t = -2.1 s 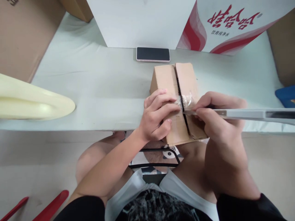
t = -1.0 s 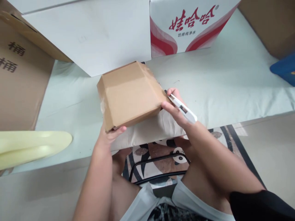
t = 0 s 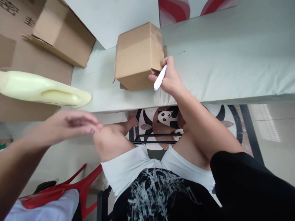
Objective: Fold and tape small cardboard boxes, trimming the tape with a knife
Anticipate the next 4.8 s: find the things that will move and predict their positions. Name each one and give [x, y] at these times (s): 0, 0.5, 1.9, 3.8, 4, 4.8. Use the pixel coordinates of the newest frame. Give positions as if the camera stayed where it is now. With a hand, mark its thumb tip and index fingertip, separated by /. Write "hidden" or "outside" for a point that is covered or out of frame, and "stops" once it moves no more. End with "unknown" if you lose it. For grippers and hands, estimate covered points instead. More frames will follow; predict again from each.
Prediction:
white utility knife: [160, 77] [158, 81] [173, 75] [185, 68] [186, 67] [180, 76]
small brown cardboard box: [139, 57] [138, 58] [133, 74] [136, 102] [130, 88] [136, 76]
left hand: [101, 122]/[102, 117] [125, 111]/[123, 118] [89, 82]/[100, 84] unknown
right hand: [147, 77]/[160, 68] [146, 81]/[157, 69] [152, 55]/[162, 61] [160, 63]/[171, 65] [163, 61]/[173, 65] [151, 71]/[160, 77]

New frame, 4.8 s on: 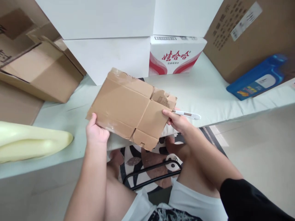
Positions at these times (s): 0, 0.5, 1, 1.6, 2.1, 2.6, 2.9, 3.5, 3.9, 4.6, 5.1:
white utility knife: [186, 114] [287, 131] [243, 96] [197, 59] [2, 69] [96, 65] [175, 139] [190, 119] [187, 117] [183, 113] [180, 117]
small brown cardboard box: [131, 109] [245, 85] [202, 60] stops
small brown cardboard box: [44, 72] [44, 72] [44, 72] [44, 72] [49, 81] [88, 84] [131, 117] [133, 114] [131, 118] [123, 115] [128, 102]
left hand: [95, 113]/[99, 109] [110, 118]/[111, 119] [108, 116]/[110, 119] [90, 123]/[95, 126] [86, 126]/[91, 130] [69, 129]/[73, 131] [60, 117]/[78, 108] [98, 105]/[99, 104] [110, 107]/[108, 100] [93, 109]/[101, 102] [107, 108]/[116, 113]
right hand: [162, 110]/[165, 113] [247, 106]/[259, 111] unknown

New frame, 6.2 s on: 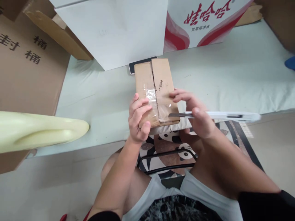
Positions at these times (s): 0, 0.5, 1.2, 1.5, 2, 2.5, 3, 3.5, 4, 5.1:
white utility knife: [217, 115] [208, 120] [203, 121] [203, 120] [203, 117] [204, 116] [206, 115] [209, 109] [212, 114] [212, 116]
small brown cardboard box: [156, 92] [152, 94] [149, 96] [149, 97] [150, 96] [151, 96] stops
left hand: [147, 122]/[153, 108] [157, 126]/[158, 112] [157, 126]/[158, 112] [157, 127]/[158, 112] [157, 127]/[159, 113] [157, 128]/[158, 114] [157, 127]/[158, 114] [164, 132]/[142, 110] [163, 130]/[146, 110] [163, 132]/[150, 111]
right hand: [193, 108]/[175, 105] [172, 108]/[174, 113] [169, 110]/[171, 116] [169, 111]/[172, 116] [170, 114]/[172, 119] [174, 118]/[175, 125] [178, 123]/[181, 128] [180, 116]/[184, 121] [175, 116]/[181, 121] [171, 122]/[179, 127]

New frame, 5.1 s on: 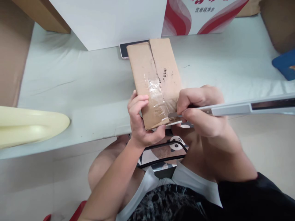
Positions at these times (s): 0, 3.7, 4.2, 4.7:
white utility knife: [233, 109] [219, 85] [220, 79] [187, 95]
small brown cardboard box: [155, 83] [154, 120] [153, 116] [141, 93]
right hand: [176, 115]/[188, 121] [210, 77]/[211, 82] [212, 74]/[210, 76] [172, 99]/[187, 75]

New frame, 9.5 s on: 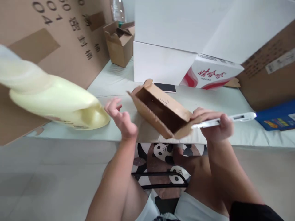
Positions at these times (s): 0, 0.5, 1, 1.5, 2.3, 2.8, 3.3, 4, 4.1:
white utility knife: [224, 120] [255, 152] [238, 139] [226, 130] [247, 133] [254, 136] [224, 129] [263, 138] [258, 138]
small brown cardboard box: [161, 112] [170, 129] [171, 118] [169, 110] [167, 113] [172, 116] [155, 97] [193, 116] [192, 117]
left hand: [125, 111]/[122, 100] [156, 103]/[160, 95] [162, 104]/[160, 101] [162, 101]/[157, 98] [161, 101]/[162, 95] [171, 108]/[166, 107] [146, 98]/[144, 99] unknown
right hand: [221, 113]/[195, 123] [237, 157]/[226, 155] unknown

